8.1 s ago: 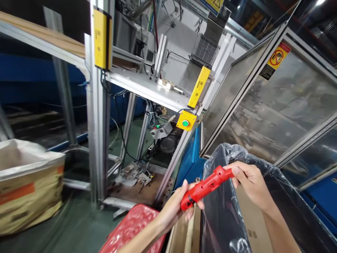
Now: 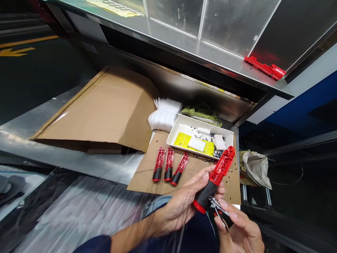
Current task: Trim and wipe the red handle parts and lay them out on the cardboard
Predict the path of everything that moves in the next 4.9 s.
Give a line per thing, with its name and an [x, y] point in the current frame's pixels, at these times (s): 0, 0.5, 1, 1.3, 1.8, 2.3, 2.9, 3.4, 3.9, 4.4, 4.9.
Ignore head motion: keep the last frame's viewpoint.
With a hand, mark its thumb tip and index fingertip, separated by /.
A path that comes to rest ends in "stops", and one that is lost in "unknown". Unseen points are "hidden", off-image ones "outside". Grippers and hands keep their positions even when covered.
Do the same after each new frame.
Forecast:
metal nail clippers: [219, 209] [226, 226] [222, 210] [222, 210] [230, 214] [224, 210] [232, 214] [225, 210] [235, 215] [226, 209] [234, 212]
left hand: [211, 174]/[219, 168] [212, 173]/[220, 169] [215, 175]/[221, 168] [216, 175]/[221, 170] [216, 175]/[222, 170] [219, 175]/[223, 169] [217, 176]/[222, 171] [221, 176]/[223, 170] [219, 174]/[222, 170] [222, 174]/[225, 171] [217, 173]/[224, 169]
right hand: [218, 218]/[228, 219] [228, 240]/[237, 240] [219, 220]/[230, 222] [219, 218]/[229, 220] [229, 226]/[239, 229] [220, 219]/[232, 220] [230, 221]/[242, 225] [222, 217]/[232, 218] [229, 224]/[240, 226] [224, 216]/[233, 217] [232, 225]/[244, 225]

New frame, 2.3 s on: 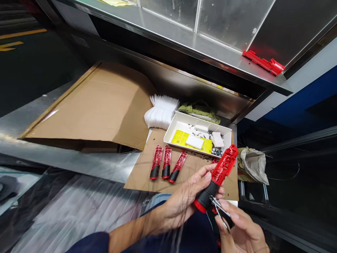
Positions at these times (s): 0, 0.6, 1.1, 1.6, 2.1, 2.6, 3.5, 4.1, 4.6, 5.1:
red handle with black grip: [216, 178] [217, 178] [217, 178] [216, 177] [217, 177] [216, 177] [181, 161] [185, 177] [188, 182] [187, 192]
metal nail clippers: [220, 209] [228, 212] [222, 208] [231, 213] [222, 207] [231, 210] [221, 184] stops
left hand: [215, 173]/[220, 167] [214, 174]/[219, 169] [217, 175]/[220, 168] [216, 172]/[219, 168] [218, 172]/[222, 169] [213, 171]/[221, 167] [195, 168]/[199, 155] [203, 189]/[206, 176] [209, 193]/[210, 180] unknown
right hand: [216, 218]/[228, 219] [226, 219]/[238, 223] [218, 215]/[228, 216] [225, 222]/[236, 224] [220, 214]/[229, 215] [228, 223]/[240, 223] [223, 178]/[221, 174] [211, 185]/[206, 179] [213, 187]/[208, 182] [215, 184]/[210, 181]

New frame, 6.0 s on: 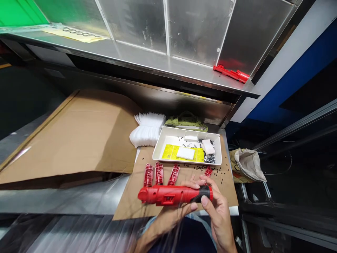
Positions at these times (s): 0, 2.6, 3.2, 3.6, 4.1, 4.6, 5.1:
red handle with black grip: [175, 195] [172, 180] stops
red handle with black grip: [208, 173] hidden [183, 175] [196, 185] [197, 189] [198, 190] [199, 190]
metal nail clippers: [214, 192] [214, 192] [218, 193] [221, 194] [204, 216] [202, 217] [203, 219]
left hand: [198, 205]/[201, 190] [194, 187]/[204, 191] [182, 171]/[190, 169] [195, 180]/[201, 171] [196, 182]/[203, 172] stops

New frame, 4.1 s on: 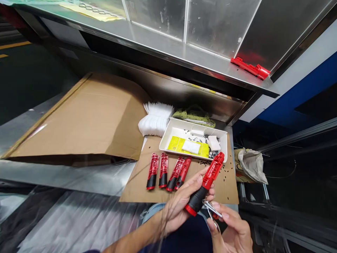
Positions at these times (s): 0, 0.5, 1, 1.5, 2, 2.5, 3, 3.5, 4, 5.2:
metal nail clippers: [212, 212] [210, 213] [211, 214] [213, 213] [211, 213] [219, 216] [212, 213] [220, 214] [212, 212] [213, 212]
left hand: [205, 177]/[210, 168] [206, 178]/[211, 169] [207, 177]/[212, 170] [207, 177]/[212, 170] [209, 179]/[214, 169] [210, 179]/[214, 169] [211, 181]/[212, 169] stops
right hand: [210, 220]/[220, 220] [207, 221]/[216, 220] [213, 222]/[220, 227] [210, 221]/[218, 224] [209, 220]/[217, 224] [216, 224]/[226, 227] [209, 219]/[216, 223] [217, 221]/[226, 223] [210, 218]/[218, 222] [211, 218]/[218, 223]

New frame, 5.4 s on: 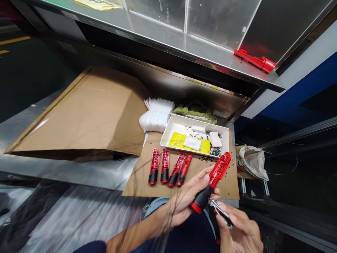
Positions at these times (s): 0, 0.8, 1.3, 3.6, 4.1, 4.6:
red handle with black grip: [211, 182] [199, 168] [184, 165] [191, 178] [192, 200] [192, 166]
metal nail clippers: [220, 212] [222, 179] [218, 175] stops
left hand: [213, 175]/[217, 165] [198, 161]/[207, 163] [198, 176]/[193, 154] [211, 187]/[209, 165] unknown
right hand: [220, 216]/[228, 221] [218, 178]/[220, 173] [220, 184]/[214, 183] [213, 187]/[207, 182] [212, 186]/[208, 178] [222, 189]/[220, 191]

